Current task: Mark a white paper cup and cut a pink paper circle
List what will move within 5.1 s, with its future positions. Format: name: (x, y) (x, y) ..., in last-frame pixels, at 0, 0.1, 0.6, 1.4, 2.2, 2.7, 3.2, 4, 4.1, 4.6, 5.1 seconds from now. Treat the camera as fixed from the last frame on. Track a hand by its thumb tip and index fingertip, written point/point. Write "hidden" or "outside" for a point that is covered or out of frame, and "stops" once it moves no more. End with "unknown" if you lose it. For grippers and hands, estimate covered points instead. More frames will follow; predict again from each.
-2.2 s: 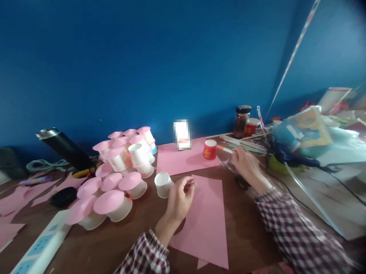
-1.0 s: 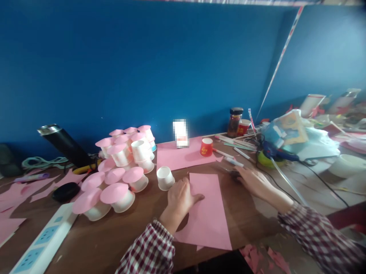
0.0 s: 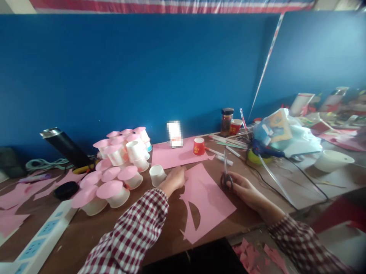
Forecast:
black-handled scissors: (226, 172) (228, 172) (231, 173) (217, 208) (219, 208) (216, 201) (216, 193) (217, 195) (218, 193) (221, 194) (219, 192)
large pink paper sheet: (206, 198) (207, 197) (198, 170) (212, 181) (203, 167) (202, 152) (206, 156) (205, 160) (209, 161) (214, 166) (210, 169)
left hand: (187, 177)/(187, 175) (186, 175)/(186, 175) (181, 174)/(179, 173) (186, 173)/(184, 178) (182, 168)/(180, 167) (175, 162)/(172, 162) (180, 166)/(179, 167) (182, 170)/(181, 172) (184, 172)/(183, 173) (189, 176)/(188, 178) (191, 177)/(190, 178)
right hand: (228, 181)/(220, 174) (229, 180)/(222, 174) (228, 180)/(225, 170) (218, 218)/(213, 211) (219, 220)/(215, 212) (216, 209)/(210, 205) (216, 200)/(211, 196) (219, 201)/(214, 200) (219, 199)/(215, 199) (218, 198)/(222, 203) (219, 193)/(216, 199)

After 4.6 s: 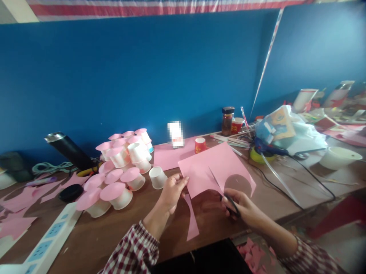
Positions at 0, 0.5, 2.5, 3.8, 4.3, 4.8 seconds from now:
black-handled scissors: (224, 195) (221, 193) (253, 200) (228, 195) (225, 193) (226, 193)
large pink paper sheet: (216, 166) (212, 169) (206, 175) (199, 177) (216, 181) (219, 179)
left hand: (191, 176)/(190, 178) (193, 178)/(192, 179) (187, 184)/(188, 184) (188, 187)/(190, 188) (197, 194)/(198, 200) (199, 195)/(199, 200)
right hand: (220, 199)/(225, 203) (221, 194)/(219, 199) (282, 216)/(251, 210) (236, 199)/(227, 206) (227, 193)/(220, 194) (222, 194)/(222, 202)

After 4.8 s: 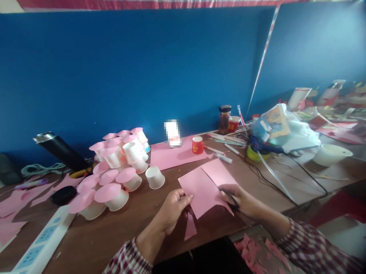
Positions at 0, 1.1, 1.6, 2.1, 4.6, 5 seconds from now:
black-handled scissors: (223, 192) (197, 203) (211, 249) (257, 188) hidden hidden
large pink paper sheet: (216, 178) (240, 178) stops
small squarish pink paper piece: hidden (145, 179) (138, 178) (181, 184) hidden hidden
narrow pink paper scrap: (190, 225) (190, 225) (201, 218) hidden hidden hidden
left hand: (196, 194)/(196, 199) (142, 190)/(140, 195) (137, 188)/(133, 193) (176, 188)/(176, 189) (199, 170)/(201, 161) (202, 192)/(185, 163)
right hand: (219, 193)/(219, 201) (210, 212)/(196, 197) (217, 239)/(203, 243) (257, 201)/(250, 192) unknown

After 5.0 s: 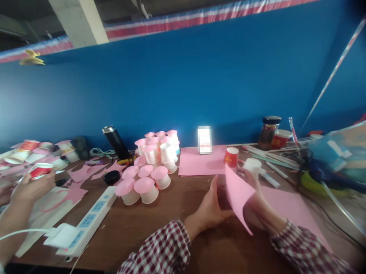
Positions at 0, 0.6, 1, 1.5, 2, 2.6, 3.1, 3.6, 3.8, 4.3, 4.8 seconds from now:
black-handled scissors: hidden (226, 173) (224, 171) (227, 171) (229, 170) (245, 163) (246, 163) (233, 170) (229, 172) (227, 173) (225, 172)
small squarish pink paper piece: hidden (203, 175) (204, 172) (208, 171) (211, 170) (221, 163) (220, 162) (213, 176) (204, 171) (207, 172) (203, 173)
white paper cup: (166, 152) (166, 152) (166, 152) (167, 147) (172, 141) (174, 159) (176, 179) stops
left hand: (240, 214)/(219, 174) (207, 178)/(206, 179) (210, 181)/(206, 178) (175, 145)/(165, 135) (179, 144)/(172, 132) (198, 190)/(200, 176) (223, 194)/(221, 185) (240, 207)/(232, 184) (218, 178)/(216, 172) (209, 179)/(199, 169) (207, 178)/(208, 183)

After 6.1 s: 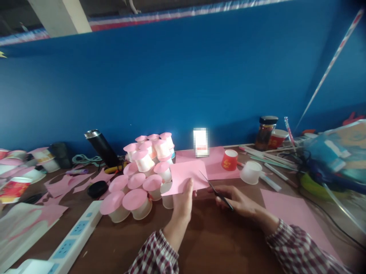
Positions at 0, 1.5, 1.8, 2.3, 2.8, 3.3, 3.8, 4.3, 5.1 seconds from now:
small squarish pink paper piece: (188, 177) (193, 181) (196, 183) (192, 180) (193, 181) stops
left hand: (192, 178)/(191, 185) (201, 183)/(199, 189) (206, 186)/(201, 182) (200, 182)/(194, 179) (200, 182)/(195, 179) (200, 183)/(195, 178) (201, 182)/(195, 179) (200, 182)/(193, 178) (204, 184)/(198, 178)
right hand: (216, 199)/(207, 191) (215, 199)/(213, 202) (217, 195)/(212, 196) (215, 192)/(210, 190) (213, 198)/(211, 198) (213, 198)/(210, 197) stops

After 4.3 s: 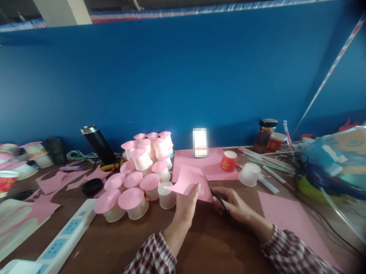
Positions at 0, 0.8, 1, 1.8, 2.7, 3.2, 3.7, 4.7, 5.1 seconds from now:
left hand: (199, 182)/(192, 178) (203, 184)/(196, 178) (202, 184)/(195, 177) (202, 184)/(198, 179) (201, 184)/(199, 183) stops

